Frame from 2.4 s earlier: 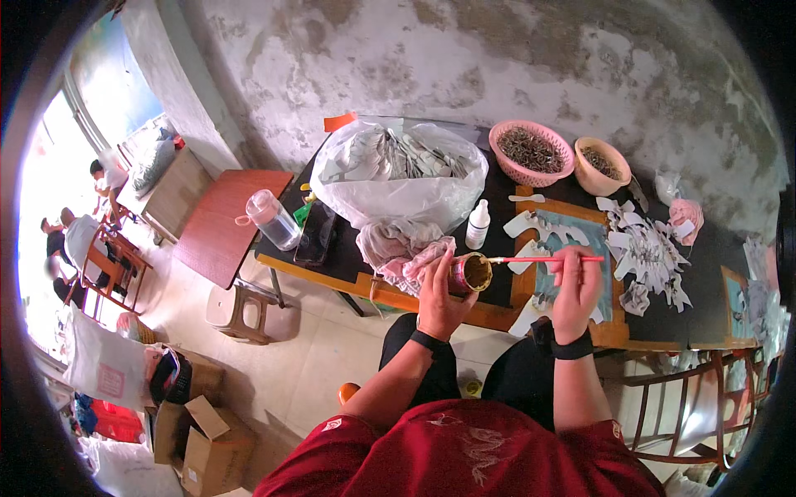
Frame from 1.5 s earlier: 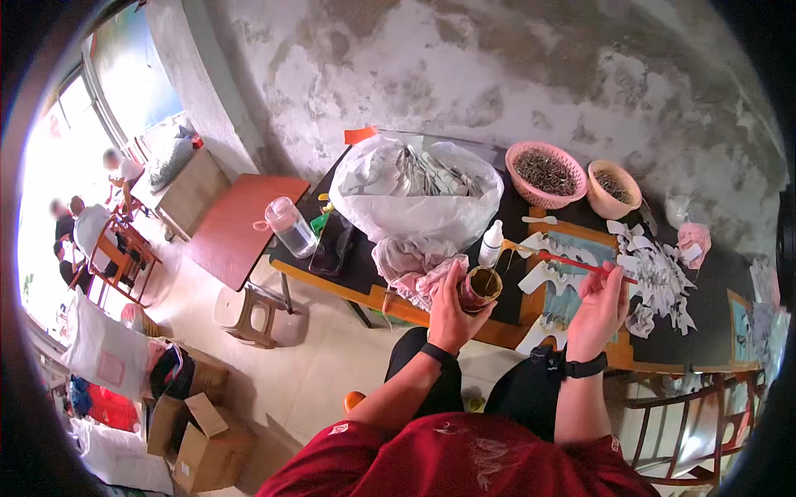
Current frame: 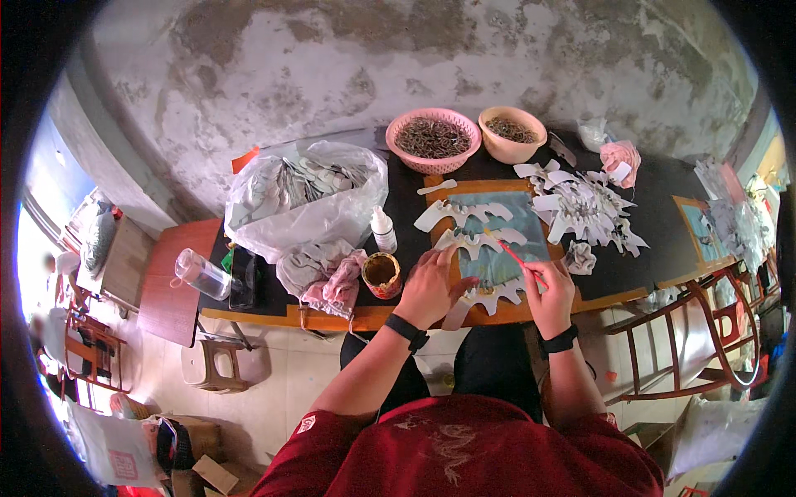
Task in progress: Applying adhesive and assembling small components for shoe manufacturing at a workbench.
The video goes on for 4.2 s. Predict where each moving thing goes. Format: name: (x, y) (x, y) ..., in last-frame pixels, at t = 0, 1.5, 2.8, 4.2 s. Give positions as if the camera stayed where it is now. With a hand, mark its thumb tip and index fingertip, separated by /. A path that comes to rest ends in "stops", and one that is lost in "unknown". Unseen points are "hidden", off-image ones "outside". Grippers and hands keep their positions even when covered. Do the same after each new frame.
red glue brush: (519, 261) (517, 268) (516, 271) (505, 226)
right hand: (528, 269)/(532, 268) (530, 280)/(533, 279) (527, 285)/(531, 284) (516, 232)/(520, 233)

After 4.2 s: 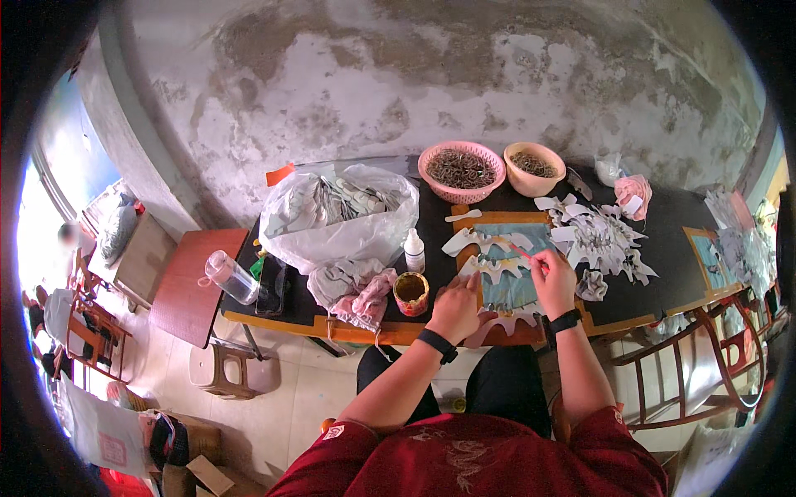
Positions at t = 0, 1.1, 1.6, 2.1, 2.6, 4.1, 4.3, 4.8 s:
red glue brush: (525, 255) (443, 291) (439, 264) (441, 272) (464, 237) (525, 246) (520, 245) (525, 251)
left hand: (493, 313)/(474, 271) (500, 314)/(490, 281) (496, 310)/(481, 273) (490, 305)/(484, 277) (493, 311)/(479, 272) (491, 280)/(483, 265) (494, 270)/(488, 265) (491, 267)/(490, 264)
right hand: (534, 261)/(538, 261) (453, 292)/(456, 289) (475, 253)/(474, 252) (453, 263)/(456, 259) (505, 223)/(501, 221) (541, 251)/(543, 248) stops

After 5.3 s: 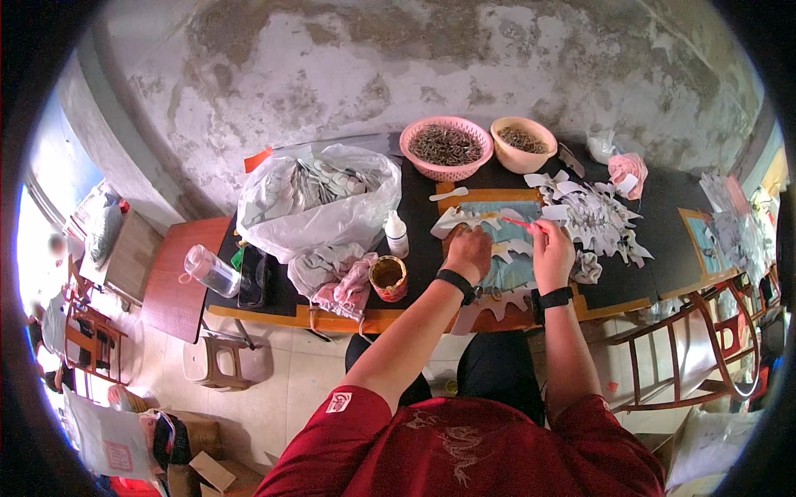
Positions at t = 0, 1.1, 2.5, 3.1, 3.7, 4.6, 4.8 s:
red glue brush: (521, 224) (531, 219) (418, 254) stops
left hand: (483, 246)/(481, 244) (491, 258)/(486, 240) (495, 259)/(487, 238) (490, 256)/(487, 232) (493, 260)/(486, 235) (485, 264)/(481, 238) (487, 265)/(486, 238)
right hand: (534, 226)/(537, 225) (546, 225)/(547, 225) (538, 370)/(429, 287) (430, 440)/(338, 379) (439, 444)/(353, 400) (527, 135)/(531, 136) (522, 148)/(524, 144)

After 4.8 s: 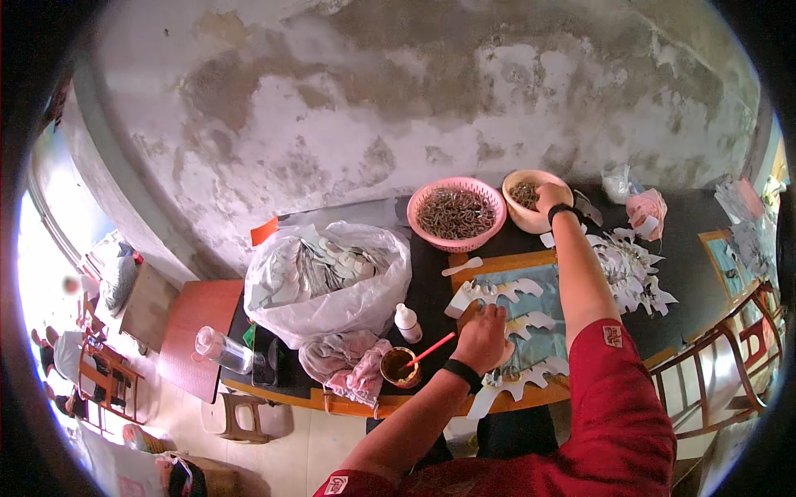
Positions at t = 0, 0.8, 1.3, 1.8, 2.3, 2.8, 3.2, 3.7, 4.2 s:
small metal ring: hidden (548, 174) (528, 252) hidden hidden hidden hidden hidden hidden
right hand: (536, 200)/(538, 195) (555, 171)/(546, 176) (530, 244)/(530, 248) (513, 284)/(508, 272) (511, 283)/(504, 269) (517, 282)/(519, 280) (517, 281)/(519, 282) (510, 281)/(509, 277) (509, 282)/(508, 280)

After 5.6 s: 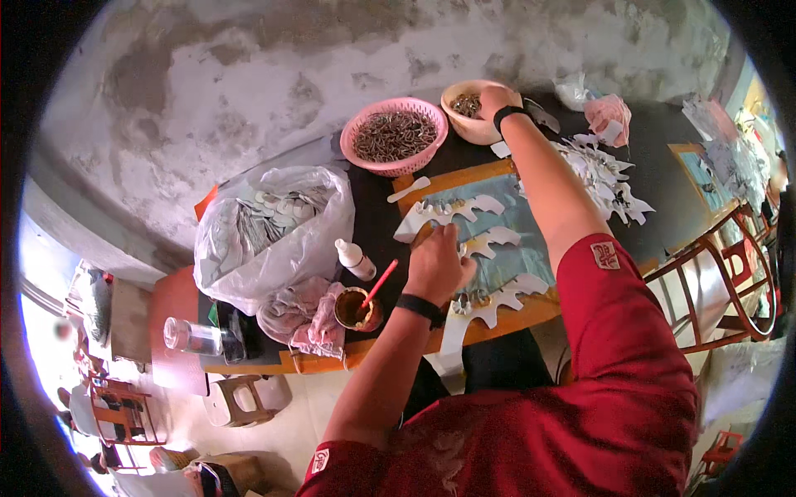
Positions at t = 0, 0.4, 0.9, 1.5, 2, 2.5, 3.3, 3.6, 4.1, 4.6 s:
small metal ring: hidden hidden (491, 94) (495, 109) (501, 106) (502, 135) hidden hidden hidden hidden
left hand: (463, 256)/(454, 231) (464, 258)/(455, 228) (468, 254)/(454, 226) (467, 258)/(456, 242) (471, 261)/(458, 239) (460, 237)/(457, 231) (478, 393)/(472, 359) (494, 388)/(465, 323) (501, 313)/(480, 273) (490, 322)/(478, 287)
right hand: (485, 101)/(488, 101) (484, 104)/(487, 106) (490, 94)/(496, 89) (496, 101)/(498, 104) (503, 101)/(505, 96) (516, 133)/(517, 129) (492, 380)/(488, 372) (507, 322)/(507, 317) (475, 220)/(479, 219) (476, 224)/(481, 224)

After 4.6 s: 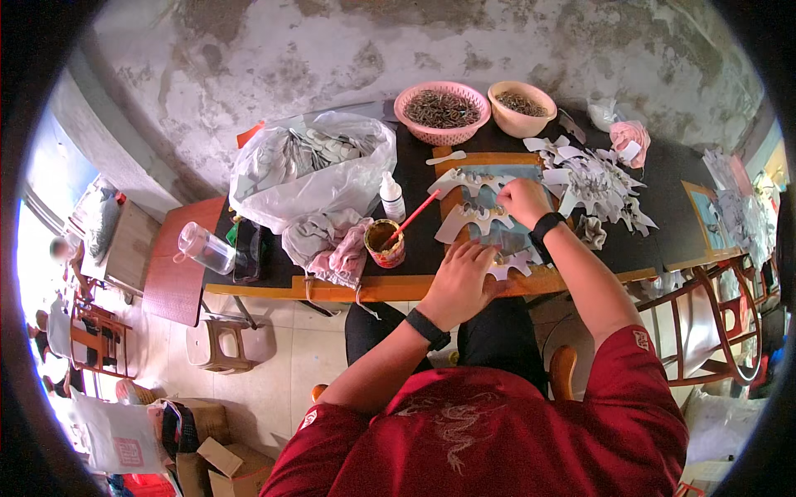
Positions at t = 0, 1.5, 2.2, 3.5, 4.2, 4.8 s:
left hand: (501, 281)/(496, 246) (491, 446)/(484, 438) (452, 411)/(444, 401) (505, 377)/(503, 360) (492, 372)/(487, 363) (508, 386)/(500, 368)
right hand: (499, 202)/(503, 203) (505, 440)/(528, 441) (468, 407)/(483, 399) (505, 370)/(528, 352) (495, 370)/(514, 350) (501, 376)/(520, 354)

